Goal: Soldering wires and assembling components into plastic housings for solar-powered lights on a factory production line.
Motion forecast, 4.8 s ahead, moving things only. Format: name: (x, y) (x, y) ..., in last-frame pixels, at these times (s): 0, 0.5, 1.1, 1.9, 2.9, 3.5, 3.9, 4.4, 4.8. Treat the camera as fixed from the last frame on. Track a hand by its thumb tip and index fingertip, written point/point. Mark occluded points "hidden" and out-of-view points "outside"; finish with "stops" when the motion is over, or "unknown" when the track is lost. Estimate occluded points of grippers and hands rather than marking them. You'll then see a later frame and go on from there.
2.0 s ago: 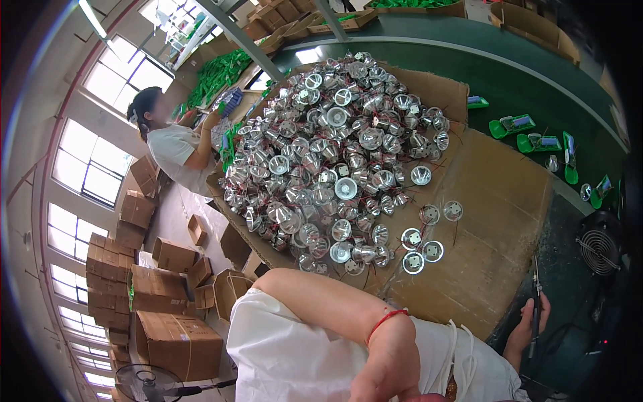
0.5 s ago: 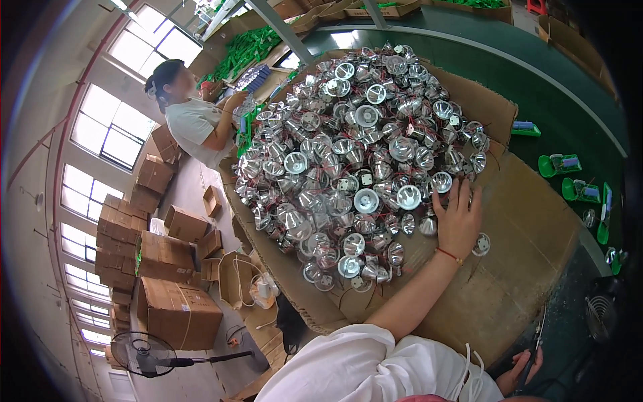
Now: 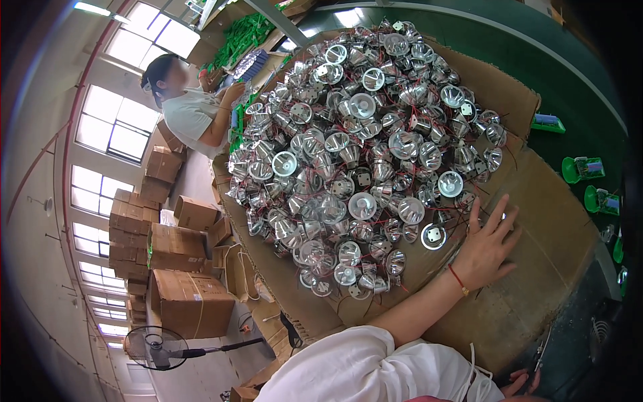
soldering iron: (532, 372) (532, 375) (539, 371) (531, 384) (517, 367) (532, 367) (535, 369) (546, 368) (544, 370)
green housing with battery: (601, 201) (601, 201) (601, 201) (601, 201) (601, 201) (537, 280) (496, 322) (493, 321) (494, 316)
green housing with battery: (583, 169) (583, 169) (583, 169) (583, 169) (602, 196) (514, 228) (508, 232) stops
left hand: (512, 263)/(519, 230) (508, 237)/(514, 218) (512, 246)/(517, 223) (515, 237)/(524, 224) (595, 212)/(593, 206) (506, 273)/(500, 266) (472, 320)/(470, 308) stops
right hand: (528, 372)/(536, 368) (533, 374)/(534, 366) (535, 374)/(544, 367) (531, 378)/(541, 370) (511, 377)/(521, 364) (532, 368)/(539, 353) (537, 366)/(543, 352) (546, 362)/(547, 353) (544, 363)/(548, 353)

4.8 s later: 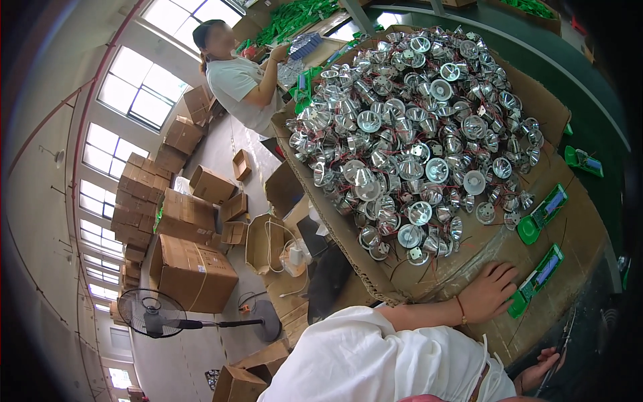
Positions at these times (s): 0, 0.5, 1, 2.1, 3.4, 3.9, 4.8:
soldering iron: (558, 360) (556, 360) (553, 358) (550, 355) (549, 354) (548, 358) (534, 367)
silver reflector with wires: (511, 219) (511, 219) (511, 219) (511, 219) (511, 219) (504, 234) (501, 308)
left hand: (508, 300)/(511, 285) (510, 300)/(516, 280) (507, 295)/(517, 275) (502, 286)/(511, 268) (503, 290)/(511, 273) (501, 249)/(499, 230) (513, 287)/(513, 280)
right hand: (558, 352)/(560, 344) (557, 353)/(559, 346) (557, 350)/(560, 340) (557, 343)/(559, 332) (551, 343)/(557, 335) (551, 345)/(557, 339) (533, 353)/(542, 350)

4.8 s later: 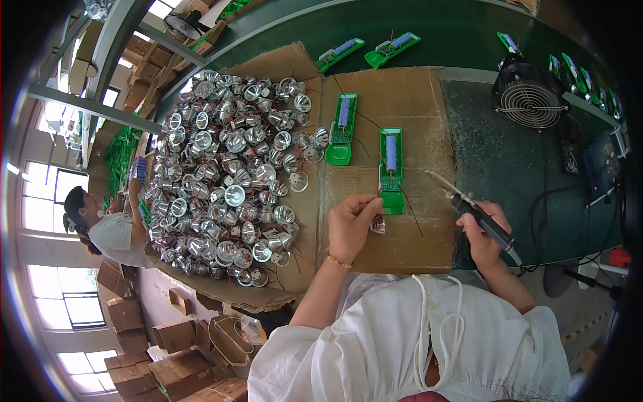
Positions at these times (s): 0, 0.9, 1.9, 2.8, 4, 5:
soldering iron: (482, 219) (468, 217) (461, 214) (503, 209) (505, 201) (512, 192)
green housing with battery: (391, 171) (391, 171) (391, 171) (441, 107) (460, 45) (460, 45)
silver reflector with wires: (378, 224) hidden (381, 226) (429, 154) (435, 57) (435, 57)
left hand: (378, 198)/(375, 194) (384, 201)/(380, 204) (384, 193)/(379, 199) (420, 135)/(413, 142) (297, 164)/(287, 162) (391, 199)/(390, 199)
right hand: (465, 214)/(472, 202) (450, 210)/(456, 207) (438, 204)/(442, 203) (487, 198)/(492, 196) (491, 187)/(491, 183) (501, 180)/(498, 179)

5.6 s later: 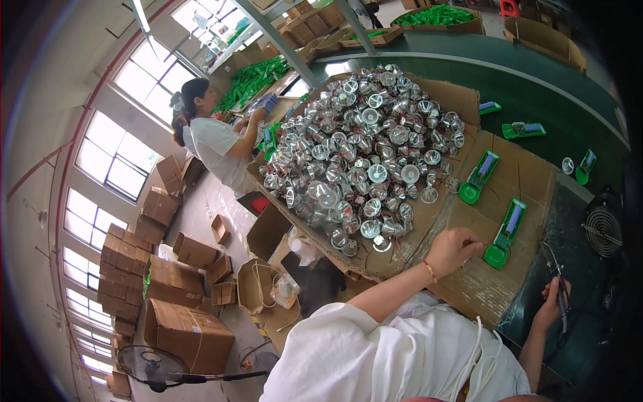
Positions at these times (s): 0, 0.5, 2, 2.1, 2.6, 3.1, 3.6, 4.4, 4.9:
soldering iron: (561, 294) (563, 300) (530, 298) (534, 298) (530, 294) (536, 294) (550, 301) stops
green housing with battery: (505, 233) (505, 233) (505, 233) (505, 233) (505, 233) (505, 233) (513, 227) (582, 151) (582, 151)
green housing with battery: (523, 130) (523, 130) (523, 130) (523, 130) (523, 130) (523, 130) (523, 130) (542, 170) (510, 223)
silver reflector with wires: (464, 261) hidden (489, 257) (490, 257) (490, 256) (496, 255) (504, 253) (576, 167) (576, 167)
left hand: (478, 245)/(474, 243) (490, 249)/(487, 249) (490, 249)/(486, 249) (490, 249)/(486, 249) (490, 246)/(484, 249) (489, 246)/(482, 249) (491, 246)/(484, 247) (534, 197)/(526, 178) (431, 172)/(422, 169)
right hand: (558, 278)/(557, 276) (556, 284)/(557, 281) (521, 284)/(525, 285) (525, 283)/(529, 285) (520, 279)/(524, 280) (530, 279)/(532, 281) (546, 286)/(548, 288) (546, 286)/(548, 289) (549, 282)/(549, 282)

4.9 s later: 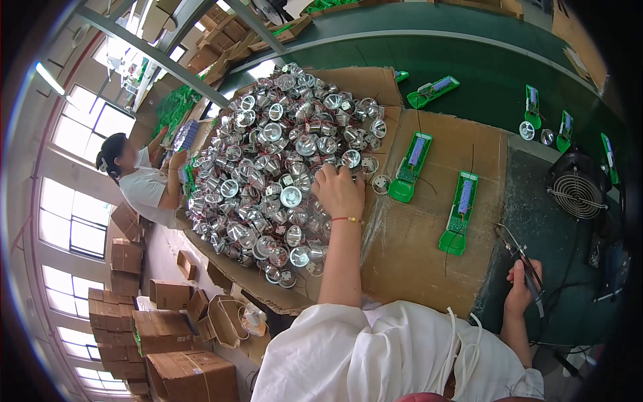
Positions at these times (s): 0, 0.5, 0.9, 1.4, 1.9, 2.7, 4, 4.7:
soldering iron: (528, 276) (532, 271) (535, 269) (537, 270) (509, 286) (501, 279) (509, 281) (502, 273)
silver reflector with wires: hidden hidden (356, 182) (431, 241) (426, 259) stops
left hand: (356, 172)/(346, 171) (358, 174)/(353, 174) (354, 160)/(353, 156) (434, 208)/(437, 208) (436, 233)/(431, 235) (445, 238)/(438, 238) (446, 241)/(443, 234) (445, 235)/(439, 237)
right hand: (520, 260)/(521, 258) (524, 256)/(524, 256) (527, 254)/(526, 254) (529, 256)/(527, 255) (495, 272)/(504, 263) (487, 268)/(494, 269) (499, 268)/(503, 267) (491, 260)/(495, 261)

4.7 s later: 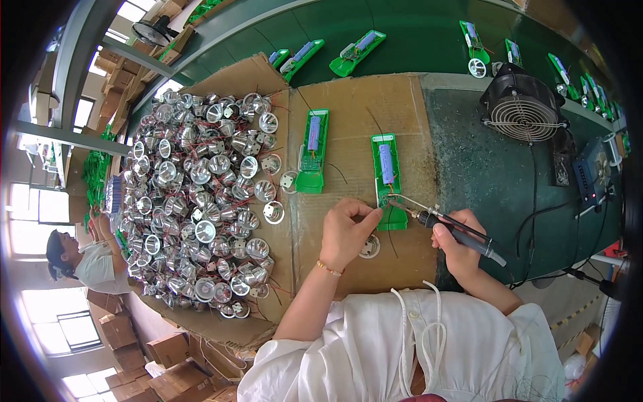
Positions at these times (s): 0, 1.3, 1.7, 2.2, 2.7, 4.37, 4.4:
soldering iron: (457, 233) (473, 235) (490, 221) (488, 219) (495, 215) (455, 241) (455, 241)
green housing with battery: (312, 151) (312, 151) (312, 151) (312, 151) (374, 186) stops
green housing with battery: (388, 182) (388, 182) (394, 173) (445, 41) stops
silver reflector with wires: (369, 246) (370, 242) (393, 243) (418, 55) stops
silver reflector with wires: (289, 182) (289, 182) (289, 182) (289, 182) (289, 182) (370, 251) (370, 252)
left hand: (377, 212)/(372, 215) (380, 209)/(374, 213) (387, 203)/(377, 205) (324, 114)/(301, 101) (349, 187)/(331, 171) (378, 211)/(370, 218) (378, 211)/(370, 218)
right hand: (439, 224)/(445, 221) (457, 222)/(462, 220) (478, 209)/(481, 210) (474, 202)/(475, 204) (482, 198)/(483, 200) (432, 234)/(441, 229) (432, 234)/(441, 229)

